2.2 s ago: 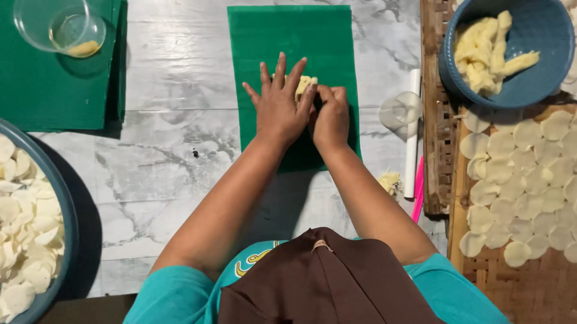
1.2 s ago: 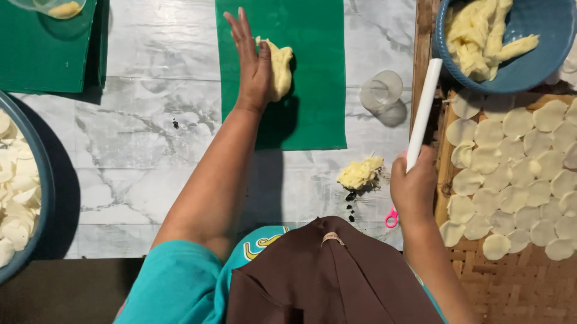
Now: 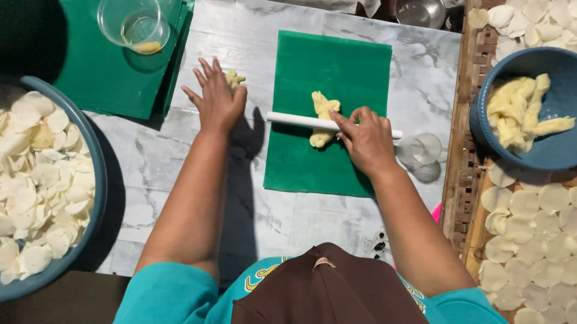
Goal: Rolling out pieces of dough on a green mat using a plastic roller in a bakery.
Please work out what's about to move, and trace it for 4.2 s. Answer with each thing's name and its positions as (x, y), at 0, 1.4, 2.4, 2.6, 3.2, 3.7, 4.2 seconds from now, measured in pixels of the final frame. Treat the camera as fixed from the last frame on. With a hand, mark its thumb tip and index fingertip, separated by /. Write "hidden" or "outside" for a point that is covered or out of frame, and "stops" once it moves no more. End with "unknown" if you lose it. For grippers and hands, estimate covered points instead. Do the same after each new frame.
white plastic pipe roller: (334, 125) (332, 110) (328, 128) (321, 131) (331, 123) (330, 112) (329, 138)
left hand: (243, 88)/(213, 61) (302, 87)/(296, 59) (271, 128)/(259, 111) (293, 118)/(287, 90) (306, 118)/(298, 90) (304, 77)/(290, 47) (301, 123)/(294, 106)
right hand: (341, 134)/(331, 112) (344, 100)/(361, 79) (353, 141)/(342, 122) (339, 145)/(333, 122) (351, 127)/(373, 103) (350, 82)/(377, 56) (346, 150)/(346, 128)

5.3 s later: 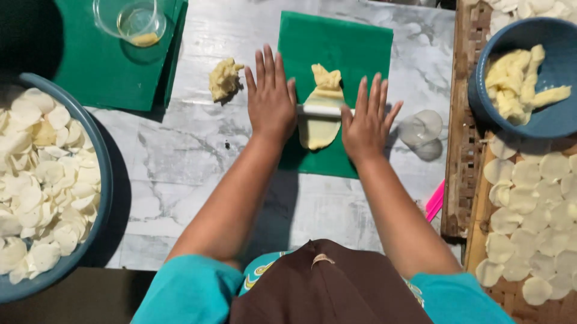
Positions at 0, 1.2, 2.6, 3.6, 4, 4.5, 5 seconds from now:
white plastic pipe roller: (320, 111) (328, 84) (333, 103) (329, 76) (329, 70) (330, 93) (325, 113)
left hand: (293, 81)/(276, 53) (302, 64)/(294, 36) (332, 59)/(338, 30) (313, 48)/(302, 18) (312, 25)/outside (300, 50)/(290, 14) (296, 89)/(285, 52)
right hand: (341, 106)/(365, 80) (341, 89)/(366, 63) (351, 120)/(349, 100) (346, 68)/(365, 44) (351, 43)/(379, 22) (365, 64)/(381, 45) (348, 98)/(369, 74)

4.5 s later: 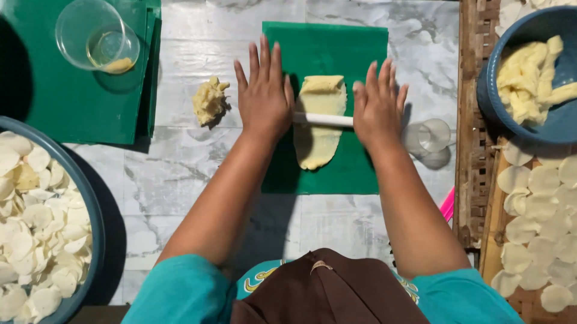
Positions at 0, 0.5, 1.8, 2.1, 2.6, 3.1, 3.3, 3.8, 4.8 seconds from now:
white plastic pipe roller: (323, 120) (319, 140) (321, 199) (326, 183) (320, 121) (320, 100) (324, 126) (328, 85) (328, 62)
left hand: (287, 79)/(274, 44) (286, 119)/(271, 83) (286, 198)/(290, 176) (281, 176)/(289, 166) (291, 96)/(274, 69) (296, 52)/(282, 25) (298, 132)/(296, 112) (308, 85)/(308, 55) (300, 22)/outside
right hand: (357, 88)/(373, 65) (342, 123)/(362, 95) (349, 206)/(346, 185) (363, 188)/(352, 171) (341, 104)/(361, 76) (342, 72)/(367, 36) (343, 131)/(352, 105) (346, 92)/(359, 59) (350, 26)/outside

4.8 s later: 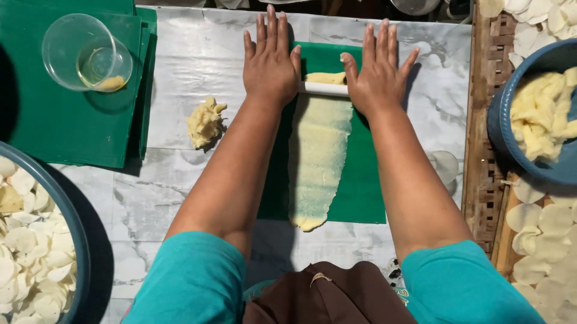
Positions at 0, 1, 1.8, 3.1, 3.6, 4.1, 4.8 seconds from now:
white plastic pipe roller: (324, 88) (315, 152) (313, 177) (326, 103) (332, 70) (327, 77) (331, 82)
left hand: (296, 48)/(278, 14) (285, 146)/(274, 115) (281, 161)/(268, 133) (289, 103)/(291, 85) (298, 72)/(295, 57) (301, 70)/(292, 41) (307, 57)/(291, 25)
right hand: (347, 55)/(373, 26) (337, 156)/(358, 125) (345, 160)/(358, 138) (352, 118)/(356, 87) (365, 66)/(359, 55) (346, 74)/(357, 45) (345, 69)/(368, 36)

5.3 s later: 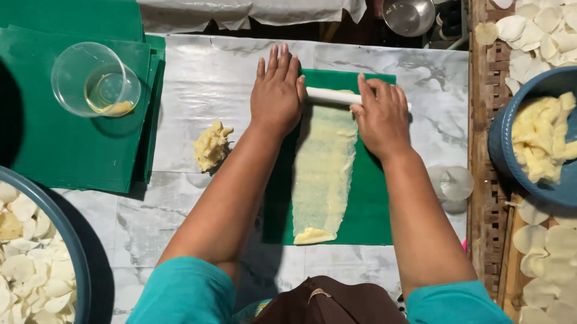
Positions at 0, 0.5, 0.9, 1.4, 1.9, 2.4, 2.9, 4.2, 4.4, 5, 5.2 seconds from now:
white plastic pipe roller: (337, 96) (335, 96) (333, 74) (330, 80) (336, 56) (336, 95) (324, 123) (313, 181) (316, 181) (315, 212) (312, 215)
left hand: (301, 77)/(293, 56) (306, 82)/(290, 52) (302, 45)/(288, 14) (300, 59)/(288, 29) outside (302, 38)/(278, 6) (282, 96)/(263, 65) (277, 177)/(272, 145) (284, 142)/(277, 111) (280, 189)/(269, 161) (285, 193)/(275, 164)
right hand: (356, 104)/(361, 77) (350, 100)/(368, 69) (353, 54)/(374, 31) (350, 76)/(375, 48) (372, 71)/(371, 53) (375, 71)/(387, 41) (362, 108)/(375, 87) (341, 180)/(349, 154) (347, 149)/(364, 126) (347, 191)/(353, 171) (335, 196)/(345, 172)

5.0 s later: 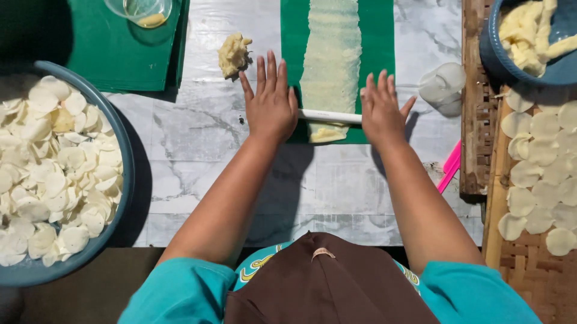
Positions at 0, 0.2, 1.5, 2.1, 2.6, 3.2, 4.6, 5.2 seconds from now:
white plastic pipe roller: (328, 116) (326, 119) (328, 146) (389, 88) (362, 56) (297, 81) (290, 91) (294, 98)
rough yellow lump of dough scraps: (234, 55) (234, 55) (234, 55) (245, 45) (291, 68) (289, 85) stops
left hand: (294, 88)/(283, 58) (298, 92)/(288, 62) (270, 120)/(262, 100) (256, 49)/(237, 33) (298, 70)/(270, 47) (271, 88)/(254, 61) (265, 62)/(251, 34) (269, 84)/(257, 57)
right hand: (361, 95)/(368, 76) (349, 98)/(360, 73) (366, 158)/(361, 145) (385, 134)/(394, 124) (373, 107)/(383, 90) (318, 93)/(323, 68) (305, 86)/(321, 57) (307, 98)/(326, 68)

